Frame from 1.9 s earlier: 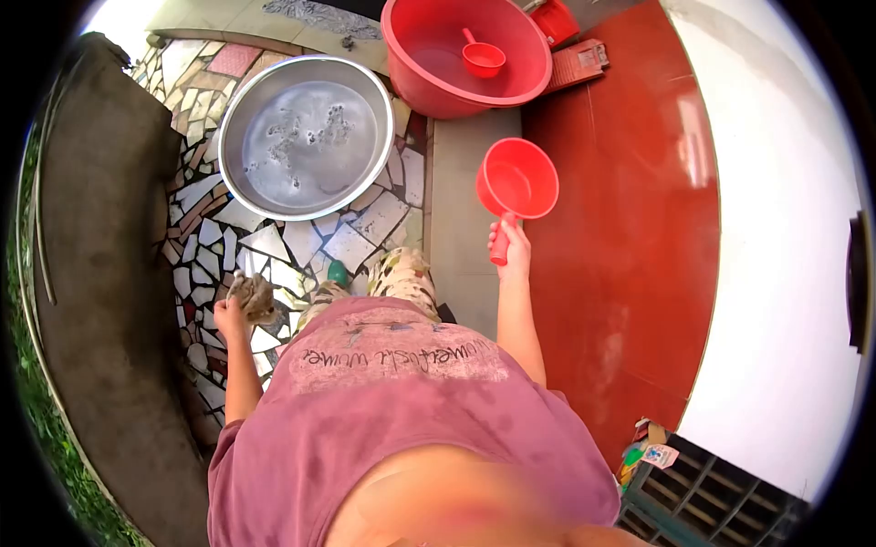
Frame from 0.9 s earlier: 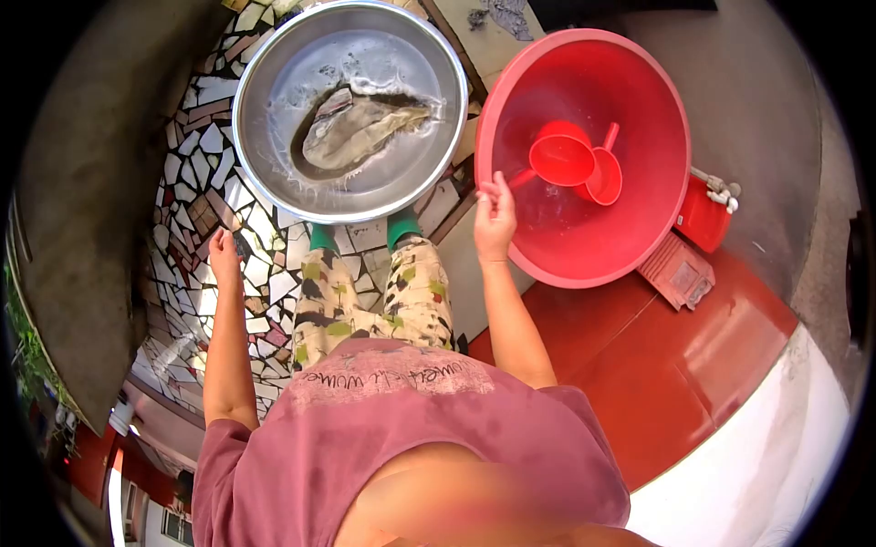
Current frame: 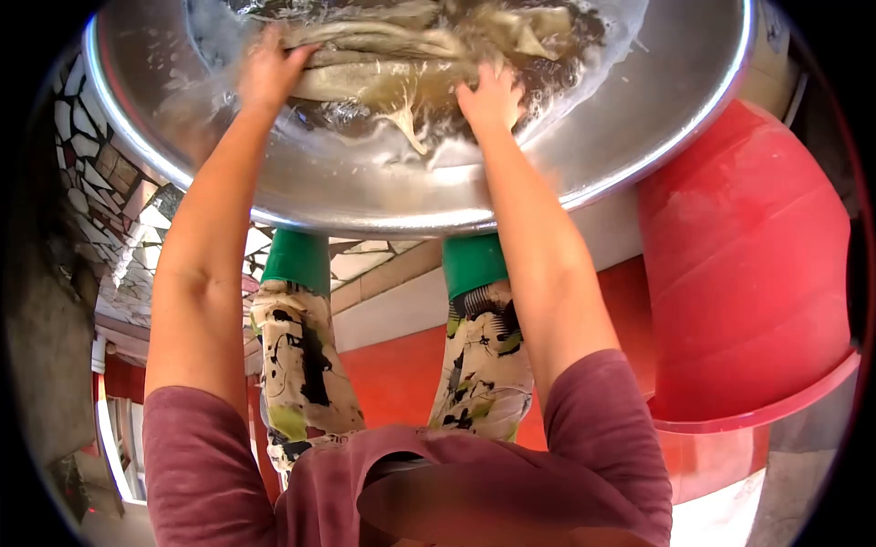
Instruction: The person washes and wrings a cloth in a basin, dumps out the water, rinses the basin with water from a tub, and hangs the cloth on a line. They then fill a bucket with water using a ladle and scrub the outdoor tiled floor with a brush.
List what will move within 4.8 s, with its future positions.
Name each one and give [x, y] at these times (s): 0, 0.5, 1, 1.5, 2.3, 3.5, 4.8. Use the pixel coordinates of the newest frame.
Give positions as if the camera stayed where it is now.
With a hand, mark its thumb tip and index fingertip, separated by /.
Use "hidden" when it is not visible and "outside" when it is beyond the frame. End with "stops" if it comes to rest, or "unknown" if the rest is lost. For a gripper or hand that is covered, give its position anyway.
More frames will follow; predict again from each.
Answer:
beige cloth rag: [390, 62] [521, 47] outside [473, 27] [484, 64] hidden hidden
left hand: [313, 44]/[284, 37] [530, 132]/[518, 113] [371, 62]/outside [504, 233]/[522, 178] [520, 206]/[502, 165] outside/[454, 477] [533, 505]/[474, 446]
right hand: [457, 87]/[483, 64] [532, 52]/[478, 36] [437, 93]/[442, 90] [473, 7]/outside [486, 38]/[428, 28] outside outside

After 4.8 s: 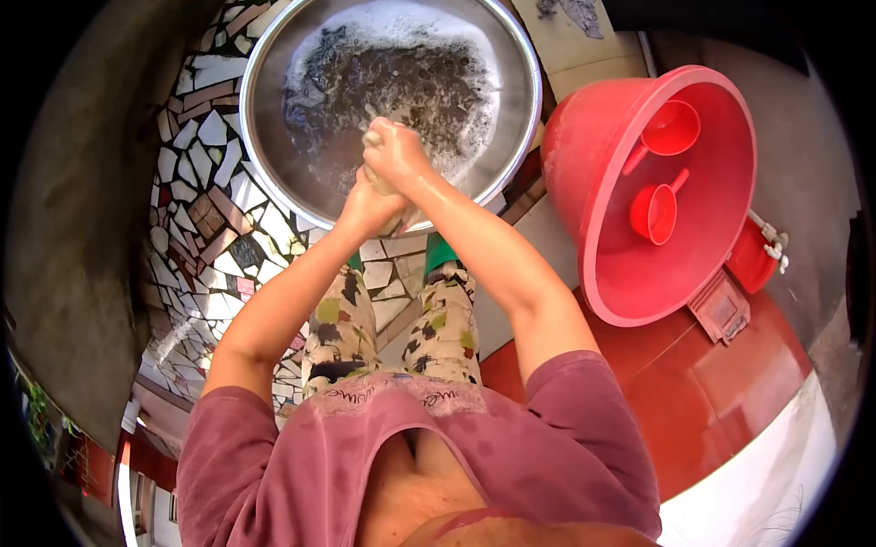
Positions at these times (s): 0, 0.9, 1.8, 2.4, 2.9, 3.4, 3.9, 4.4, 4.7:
beige cloth rag: [383, 178] [372, 243] [317, 187] [283, 357] [311, 360] [318, 355] [329, 376] [333, 370] [324, 363]
large stainless steel basin: [390, 103] [390, 103] [390, 103] [382, 102] [360, 102] [329, 95] [348, 105] [354, 74] [314, 70]
left hand: [405, 190]/[385, 172] [317, 261]/[397, 241] [316, 214]/[298, 209] [290, 376]/[270, 379] [316, 378]/[301, 382] [325, 371]/[312, 376] [338, 389]/[329, 394] [338, 382]/[328, 389] [331, 375]/[326, 380]
right hand: [371, 149]/[371, 134] [393, 213]/[380, 178] [420, 162]/[448, 158] [506, 143]/[510, 145] [490, 152]/[500, 146] [437, 71]/[453, 56] [473, 130]/[480, 126] [478, 43]/[482, 33] [390, 12]/outside

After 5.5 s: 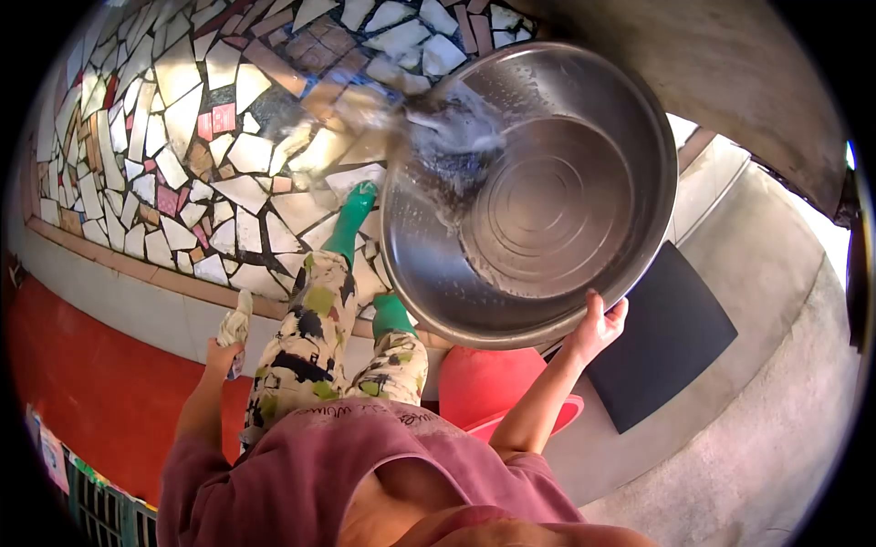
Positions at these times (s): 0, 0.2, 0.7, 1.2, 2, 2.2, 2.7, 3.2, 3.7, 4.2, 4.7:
beige cloth rag: [234, 328] [236, 336] [249, 339] [229, 292] [502, 349] [491, 347] [476, 354] [453, 326] [452, 326] [430, 308] [459, 326]
large stainless steel basin: [530, 194] [500, 172] [435, 122] [474, 148] [543, 269] [535, 307] [487, 293] [470, 248] [467, 257] [481, 264] [508, 275]
red plastic water ladle: [541, 396] [541, 396] [541, 396] [541, 396] [541, 396] [541, 396] [541, 396] [528, 386] [521, 387] [535, 415] [583, 360]
left hand: [239, 348]/[225, 343] [240, 352]/[226, 349] [253, 353]/[237, 350] [235, 308]/[236, 310] [482, 386]/[489, 337] [482, 377]/[482, 336] [474, 373]/[466, 347] [461, 347]/[450, 320] [456, 346]/[446, 323] [422, 329]/[417, 313] [444, 355]/[442, 323]
right hand: [594, 298]/[602, 296] [545, 245]/[566, 238] [423, 150]/[441, 143] [516, 193]/[532, 204] [550, 324]/[550, 324] [507, 355]/[502, 345] [514, 421]/[513, 415] [517, 378]/[508, 369] [496, 380]/[503, 397] [511, 419]/[507, 419] [553, 372]/[546, 373]

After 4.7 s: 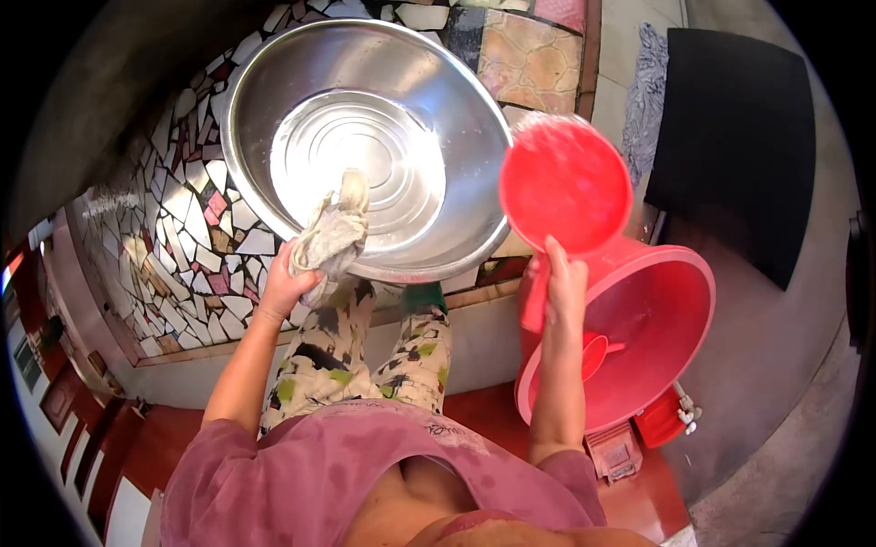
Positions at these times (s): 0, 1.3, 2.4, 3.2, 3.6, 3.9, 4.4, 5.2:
beige cloth rag: [331, 235] [306, 209] [401, 176] [493, 237] [502, 278] [491, 276] [473, 280] [465, 250]
large stainless steel basin: [367, 152] [351, 143] [462, 168] [534, 210] [549, 261] [529, 268] [510, 272] [532, 208]
red plastic water ladle: [564, 191] [631, 168] [616, 329] [597, 276] [629, 363] [564, 398] [548, 443] [581, 315]
left hand: [317, 274]/[313, 242] [292, 236]/[291, 217] [371, 213]/[371, 167] [479, 256]/[465, 216] [493, 295]/[488, 265] [488, 300]/[477, 260] [480, 302]/[461, 260] [459, 275]/[440, 252]
right hand: [547, 240]/[541, 248] [615, 227]/[677, 216] [594, 344]/[588, 339] [559, 303]/[606, 297] [597, 367]/[632, 386] [521, 394]/[558, 404] [518, 432]/[528, 440] [560, 320]/[578, 329]

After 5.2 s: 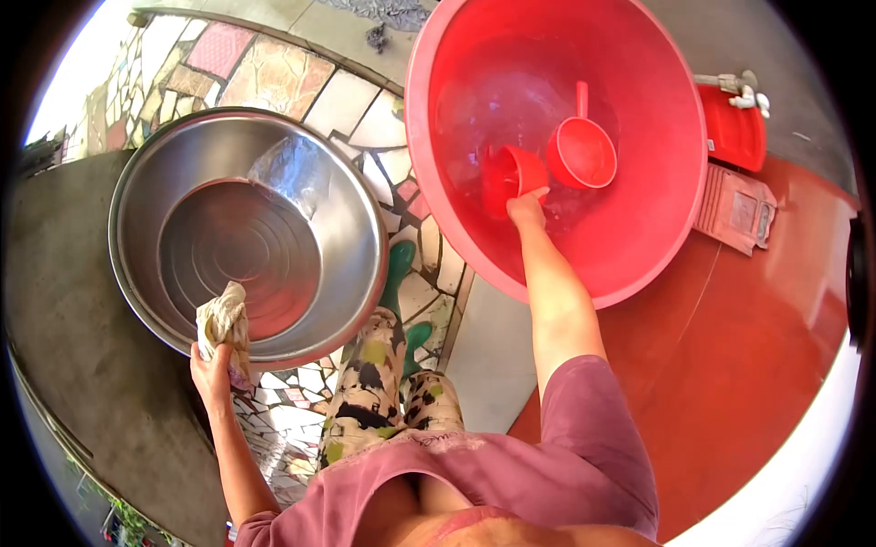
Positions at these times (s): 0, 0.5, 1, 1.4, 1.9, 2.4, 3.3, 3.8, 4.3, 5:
beige cloth rag: [224, 325] [232, 333] [225, 323] [226, 312] [239, 326] [237, 322] [211, 335] [199, 316] [191, 312] [198, 322]
large stainless steel basin: [248, 238] [269, 249] [288, 264] [293, 253] [303, 259] [295, 256] [232, 250] [230, 225] [220, 222] [218, 246]
red plastic water ladle: [515, 179] [588, 185] [556, 421] [514, 454] [589, 429] [518, 443] [524, 184] [532, 153] [568, 111] hidden
left hand: [222, 347]/[216, 343] [224, 346]/[215, 334] [214, 322]/[215, 308] [213, 308]/[221, 300] [230, 320]/[235, 310] [226, 321]/[229, 309] [209, 348]/[202, 347] [193, 332]/[188, 332] [183, 327]/[178, 325] [190, 337]/[181, 335]
right hand: [519, 206]/[554, 187] [588, 244]/[570, 245] [542, 450]/[539, 445] [502, 462]/[499, 460] [575, 440]/[574, 431] [514, 438]/[513, 437] [536, 223]/[583, 207] [521, 182]/[559, 179] [597, 168]/[577, 174] unknown

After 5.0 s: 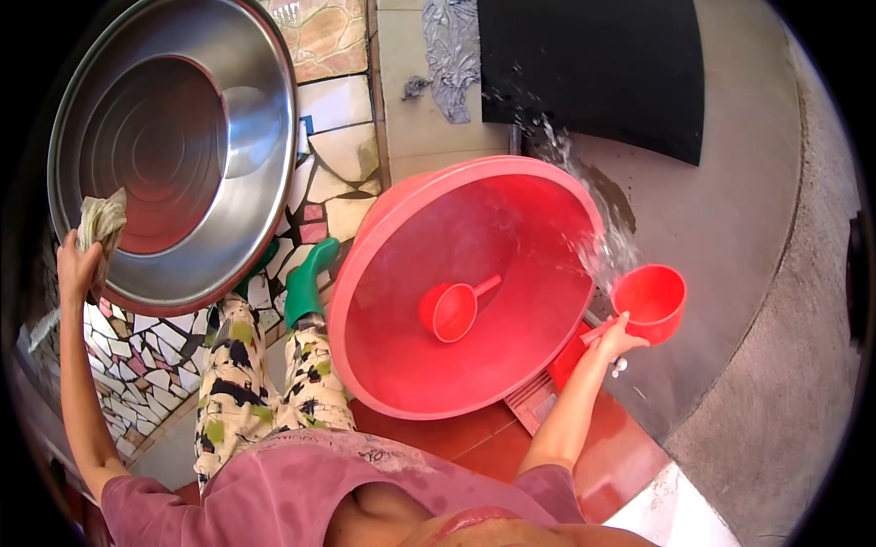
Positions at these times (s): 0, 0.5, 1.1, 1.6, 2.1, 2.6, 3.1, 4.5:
beige cloth rag: [101, 230] [108, 232] [109, 225] [106, 222] [86, 229] [90, 222] [109, 214] [91, 242]
large stainless steel basin: [174, 155] [180, 156] [185, 161] [180, 146] [139, 154] [143, 150] [183, 138] [115, 177]
red plastic water ladle: [647, 305] [572, 297] [422, 268] [488, 308] [717, 96] [631, 239] [413, 284] [723, 200]
left hand: [88, 247]/[72, 231] [97, 249]/[78, 234] [100, 239]/[83, 224] [98, 242]/[80, 222] [85, 260]/[73, 244] [90, 251]/[76, 239] [104, 242]/[83, 222] [100, 274]/[82, 264]
right hand: [624, 315]/[638, 342] [542, 322]/[571, 341] [410, 283]/[438, 298] [477, 346]/[463, 342] [699, 120]/[744, 162] [625, 274]/[593, 265] [398, 301]/[425, 313] [706, 212]/[704, 213]

